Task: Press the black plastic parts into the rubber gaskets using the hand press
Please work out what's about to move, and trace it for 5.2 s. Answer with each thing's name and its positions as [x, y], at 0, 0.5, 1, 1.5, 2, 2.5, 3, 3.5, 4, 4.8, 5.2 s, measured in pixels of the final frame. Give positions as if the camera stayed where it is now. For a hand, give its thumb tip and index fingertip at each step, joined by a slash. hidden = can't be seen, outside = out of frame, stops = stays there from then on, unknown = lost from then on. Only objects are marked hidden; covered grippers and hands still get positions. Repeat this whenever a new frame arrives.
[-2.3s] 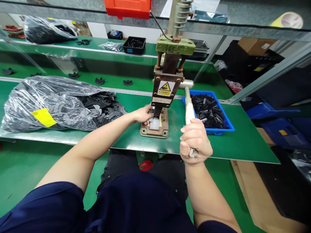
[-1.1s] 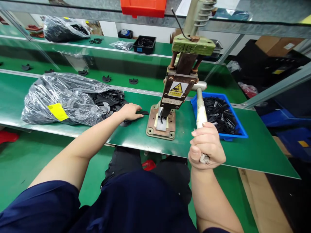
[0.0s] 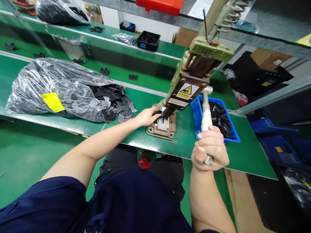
tape-wrapped press lever: [207, 118] [207, 119] [207, 120] [207, 119] [207, 119] [211, 119] [283, 91] stops
curved rubber gasket: [163, 117] [163, 117] [163, 117] [163, 117] [163, 117] [163, 117] [161, 117] [169, 138] [170, 140] [149, 107] [154, 82]
curved rubber gasket: [157, 113] [158, 113] [159, 113] [159, 112] [159, 114] [159, 114] [155, 119] [159, 138] [160, 136] hidden hidden
left hand: [161, 115]/[159, 114] [160, 114]/[157, 116] [162, 114]/[156, 116] [164, 115]/[155, 116] [162, 116]/[158, 115] [161, 115]/[158, 117] [161, 116]/[153, 119] [169, 136]/[159, 137] [168, 134]/[159, 132] [150, 104]/[145, 107] [153, 83]/[151, 85]
right hand: [198, 146]/[198, 152] [198, 147]/[198, 151] [199, 148]/[197, 151] [201, 149]/[197, 151] [200, 148]/[198, 152] [209, 148]/[206, 146] [202, 120]/[211, 112] [165, 139]/[166, 137] [167, 142]/[166, 138] [180, 143]/[179, 137] [197, 146]/[196, 141]

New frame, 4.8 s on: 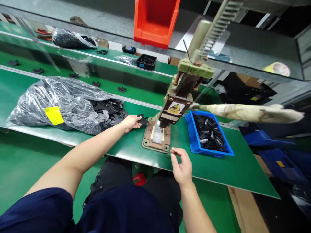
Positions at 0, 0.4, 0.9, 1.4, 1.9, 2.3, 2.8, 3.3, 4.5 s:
tape-wrapped press lever: [248, 113] [248, 113] [248, 113] [248, 113] [248, 113] [248, 113] [248, 113] [248, 113] [215, 127]
curved rubber gasket: [143, 120] [147, 99] stops
black plastic clip: hidden hidden hidden hidden hidden [211, 140] [165, 157] [160, 160] [158, 130]
left hand: [145, 117]/[140, 120] [148, 98]/[147, 100] [133, 142]/[134, 132] [137, 138]/[136, 129] [136, 137]/[135, 130] [136, 137]/[134, 131] [156, 163]/[160, 152] [159, 164]/[156, 161] [156, 131]/[158, 131]
right hand: [172, 156]/[172, 150] [189, 159]/[188, 155] [203, 139]/[207, 133] [204, 137]/[201, 130] [203, 140]/[200, 135] [209, 139]/[209, 138] [169, 163]/[175, 154] [162, 165]/[161, 158] [209, 143]/[212, 147]

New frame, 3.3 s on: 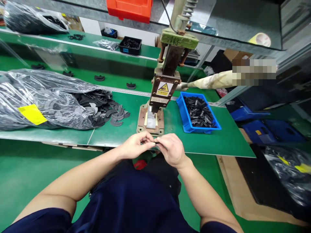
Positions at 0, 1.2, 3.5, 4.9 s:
tape-wrapped press lever: [226, 78] [203, 98] [182, 110] [184, 111]
black plastic clip: [155, 141] [151, 115] hidden hidden
curved rubber gasket: hidden hidden [142, 113] [149, 113]
left hand: [155, 145]/[152, 143] [150, 116]/[151, 117] [145, 114]/[140, 114] [153, 116]/[151, 115]
right hand: [158, 146]/[156, 139] [197, 112]/[201, 117] [177, 132]/[179, 126] [179, 135]/[180, 139]

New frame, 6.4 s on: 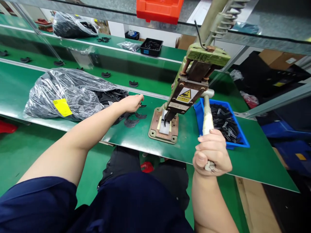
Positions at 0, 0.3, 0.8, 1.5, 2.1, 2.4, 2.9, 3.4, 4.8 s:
tape-wrapped press lever: [208, 124] [208, 123] [209, 123] [207, 123] [207, 123] [206, 122] [266, 91] stops
curved rubber gasket: [165, 120] [165, 120] [165, 120] [165, 120] [165, 120] [165, 120] [159, 124] [166, 145] [161, 137]
curved rubber gasket: [142, 105] [152, 115] [154, 112] [160, 116] [161, 115] [161, 116] [154, 122] [157, 144] hidden
left hand: [139, 106]/[143, 101] [149, 118]/[154, 115] [156, 114]/[153, 115] [164, 118]/[159, 118] [165, 119]/[159, 119] [163, 119]/[160, 120] [160, 121]/[153, 123] [166, 142]/[157, 142] [163, 137]/[155, 142]
right hand: [199, 152]/[198, 155] [199, 152]/[199, 155] [199, 152]/[199, 155] [199, 152]/[199, 155] [200, 152]/[199, 155] [198, 151]/[198, 156] [217, 115]/[232, 103] [162, 144]/[163, 141] [161, 144]/[159, 145]

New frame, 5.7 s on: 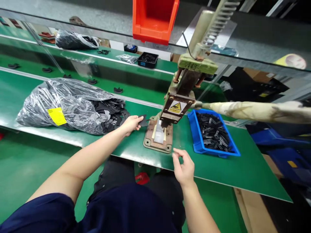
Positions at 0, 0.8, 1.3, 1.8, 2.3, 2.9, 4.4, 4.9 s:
tape-wrapped press lever: [258, 111] [258, 111] [258, 111] [258, 111] [258, 111] [258, 111] [194, 132] [195, 133]
curved rubber gasket: [143, 121] [137, 100] stops
black plastic clip: hidden hidden [208, 130] [157, 151] [152, 161] [152, 132] hidden hidden
left hand: [146, 117]/[141, 122] [134, 129]/[134, 125] [132, 134]/[132, 131] [149, 156]/[152, 146] [152, 165]/[154, 157] [149, 135]/[151, 134] [138, 127]/[141, 123] [145, 126]/[138, 125]

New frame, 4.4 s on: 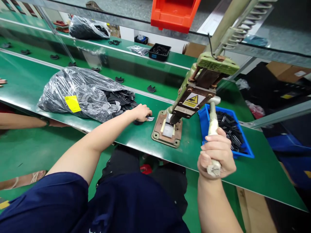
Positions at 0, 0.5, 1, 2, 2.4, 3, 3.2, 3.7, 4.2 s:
curved rubber gasket: [150, 118] [155, 118] [146, 147] [143, 146] [142, 145] [164, 122] [169, 123] stops
left hand: [147, 121]/[151, 117] [155, 120]/[149, 118] [152, 112]/[147, 117] [142, 136]/[144, 124] [138, 154]/[143, 147] [163, 122]/[158, 122] [171, 123]/[164, 122] [172, 122]/[164, 122] [173, 124]/[168, 124]

